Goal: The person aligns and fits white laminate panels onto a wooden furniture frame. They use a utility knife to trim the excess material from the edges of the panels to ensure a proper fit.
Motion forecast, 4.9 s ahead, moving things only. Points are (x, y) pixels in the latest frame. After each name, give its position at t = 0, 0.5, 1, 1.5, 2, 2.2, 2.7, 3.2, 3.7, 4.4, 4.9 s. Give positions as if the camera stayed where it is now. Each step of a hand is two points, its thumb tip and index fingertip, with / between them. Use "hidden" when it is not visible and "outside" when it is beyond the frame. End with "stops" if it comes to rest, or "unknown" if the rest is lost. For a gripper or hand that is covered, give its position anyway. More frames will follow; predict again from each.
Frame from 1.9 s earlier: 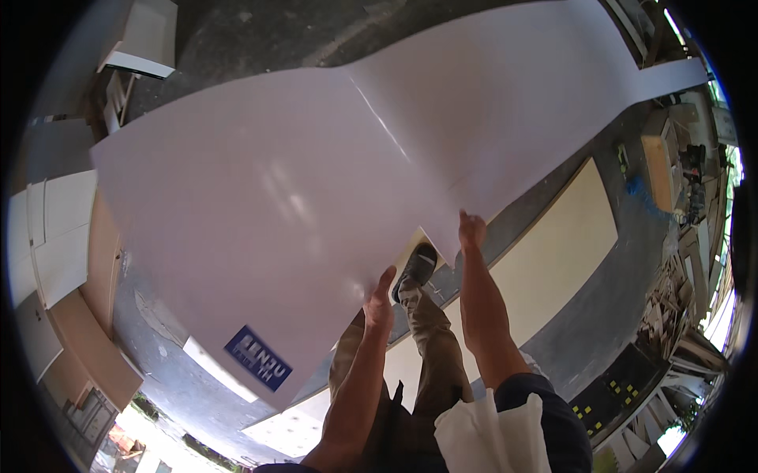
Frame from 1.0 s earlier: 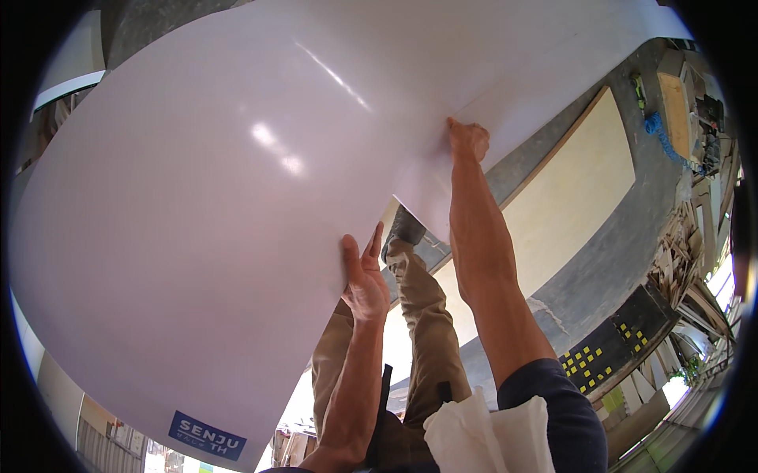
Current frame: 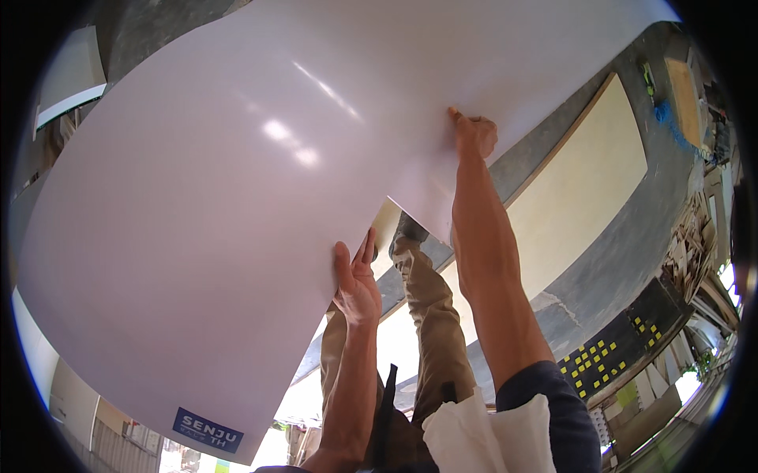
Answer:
large white laminate sheet: (373, 130) (371, 116) outside stops
left hand: (339, 245)/(335, 222) (370, 258)/(377, 240) (332, 332)/(332, 319) (279, 388)/(283, 382) (263, 427)/(260, 418) (250, 426)/(246, 415) (232, 413)/(223, 404) (136, 364)/(140, 358) (66, 278)/(73, 281) (50, 137)/(53, 140) unknown
right hand: (451, 112)/(465, 127) (443, 121)/(455, 135) (430, 159)/(428, 132) (461, 284)/(463, 281) (406, 351)/(411, 348) (358, 363)/(367, 359) (261, 353)/(278, 354) (164, 283)/(184, 291) (119, 269)/(129, 281) (72, 187)/(78, 197) (143, 94)/(156, 100)

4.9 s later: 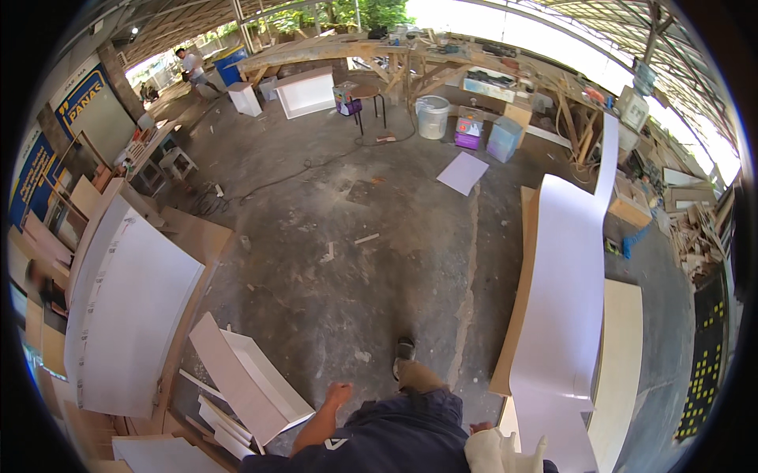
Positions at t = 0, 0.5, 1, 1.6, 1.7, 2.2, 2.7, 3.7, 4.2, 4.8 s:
left hand: (352, 385)/(348, 393) (327, 350)/(328, 358) (319, 235)/(320, 240) (324, 22)/(335, 21) (322, 20)/(331, 16) (306, 16)/(313, 15) (298, 20)/(307, 17) (247, 59)/(248, 60) (248, 57)/(249, 58) (256, 61)/(255, 63)
right hand: (465, 430)/(471, 431) (433, 233)/(434, 242) (447, 241)/(449, 242) (412, 157)/(415, 158) (401, 139)/(404, 141) (381, 136)/(383, 138) (366, 134)/(365, 136) (306, 98)/(308, 98) (293, 95)/(293, 95) (284, 100)/(285, 101)

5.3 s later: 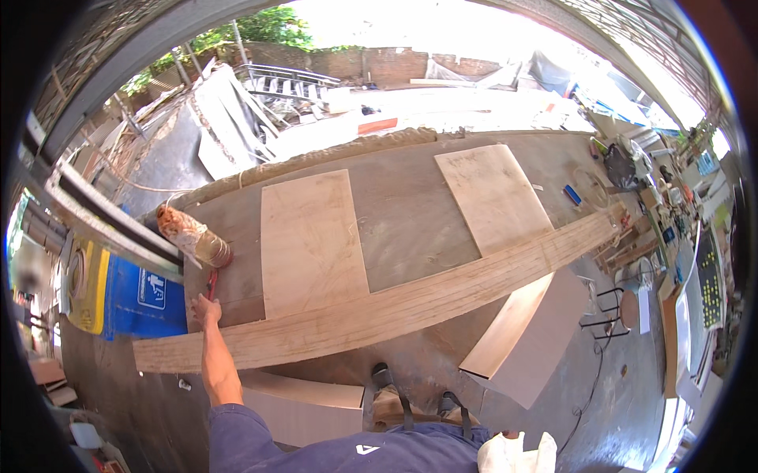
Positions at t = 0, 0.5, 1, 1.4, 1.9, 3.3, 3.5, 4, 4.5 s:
red utility knife: (213, 283) (193, 297) (491, 403) outside outside (635, 464) (629, 466) (644, 465) (663, 455)
left hand: (215, 301)/(198, 295) (189, 315)/(181, 309) (454, 399)/(456, 389) (533, 472)/(542, 468) (601, 448)/(608, 437) (652, 402)/(650, 399) (671, 408)/(669, 405) (679, 426)/(678, 425) (681, 407)/(680, 406)
right hand: (494, 437)/(495, 435) (489, 444)/(486, 442) (520, 431)/(506, 432) outside outside (623, 465)/(619, 467) (615, 468)/(610, 469) (632, 468)/(628, 470) (654, 457)/(653, 457)

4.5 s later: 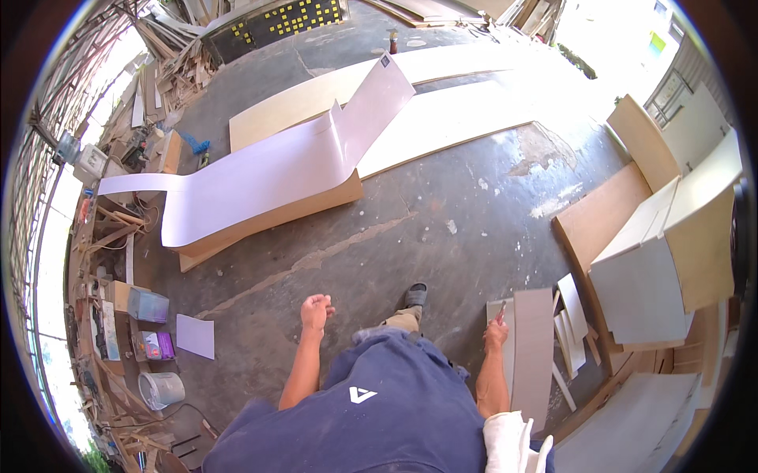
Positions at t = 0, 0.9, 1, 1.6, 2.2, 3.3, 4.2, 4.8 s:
large white laminate sheet: (272, 171) (272, 171) (319, 109) (314, 89) (328, 90) (274, 142) (265, 147) (267, 147)
red utility knife: (501, 315) (510, 129) (506, 123) (455, 112) (398, 116) (339, 109) stops
left hand: (330, 295)/(326, 295) (422, 111)/(403, 96) (418, 113)/(402, 98) (342, 98)/(330, 94) (329, 90)/(316, 94) (305, 79)/(291, 86) (300, 77)/(283, 85) (298, 76)/(281, 84)
right hand: (492, 322)/(492, 323) (508, 136)/(509, 139) (505, 130)/(505, 132) (453, 117)/(453, 119) (399, 116)/(396, 119) (343, 111)/(339, 111) stops

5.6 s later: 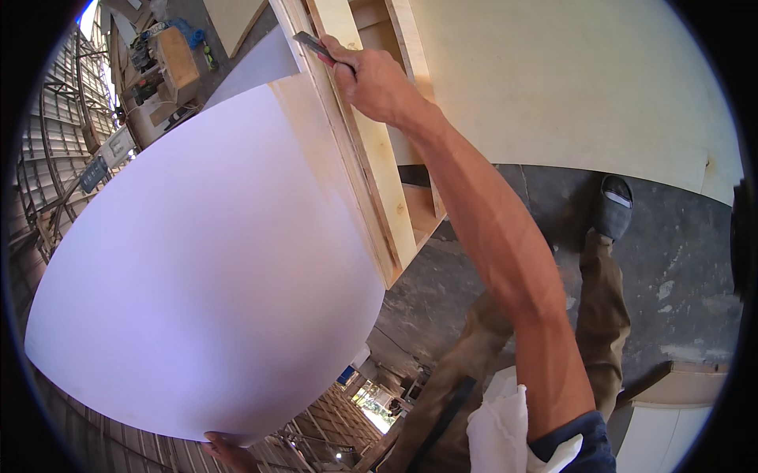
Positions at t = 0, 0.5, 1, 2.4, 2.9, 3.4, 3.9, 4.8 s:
large white laminate sheet: (225, 242) (222, 238) (226, 236) (233, 257) (232, 262) stops
red utility knife: (322, 52) (337, 98) (351, 141) (373, 224) (379, 247) (383, 262) (388, 278) (437, 300)
left hand: (202, 433)/(201, 416) (197, 431)/(197, 416) (188, 426)/(189, 413) (193, 437)/(194, 424) (197, 443)/(200, 432) (202, 446)/(199, 436) (199, 446)/(196, 435) (198, 442)/(202, 428)
right hand: (342, 69)/(326, 46) (357, 123)/(342, 92) (370, 167)/(356, 135) (391, 253)/(381, 220) (397, 274)/(389, 243) (398, 290)/(392, 260) (402, 304)/(397, 277) (446, 313)/(440, 293)

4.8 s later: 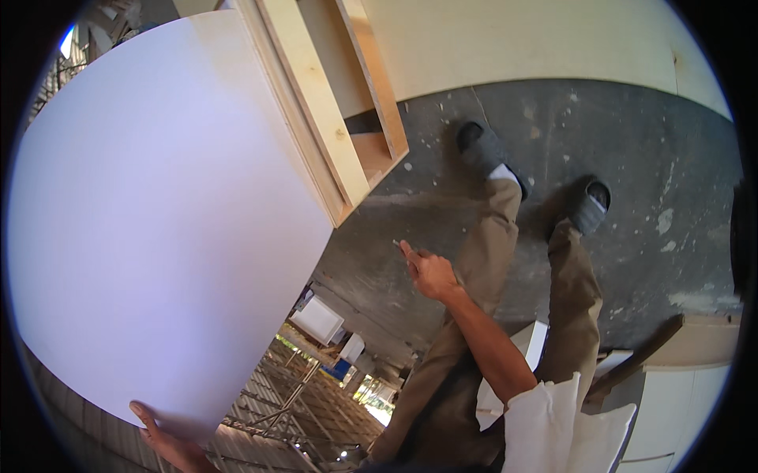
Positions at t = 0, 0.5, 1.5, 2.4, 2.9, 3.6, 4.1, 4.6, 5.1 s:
large white laminate sheet: (178, 213) (163, 217) (167, 209) (167, 205) (164, 206) (171, 213) (175, 218) stops
red utility knife: (403, 250) outside outside (251, 2) (258, 21) (269, 32) (277, 53) (304, 129) (351, 237)
left hand: (133, 402)/(146, 395) (163, 415)/(178, 410) (164, 416)/(172, 412) (155, 411)/(167, 410) (151, 410)/(164, 407) (173, 416)/(181, 406) (170, 412)/(179, 404) (165, 416)/(176, 404) (160, 421)/(172, 416)
right hand: (414, 264)/(405, 242) outside outside (269, 11)/(264, 2) (275, 36)/(266, 18) (285, 58)/(275, 27) (294, 86)/(285, 47) (325, 160)/(312, 121) (370, 256)/(352, 229)

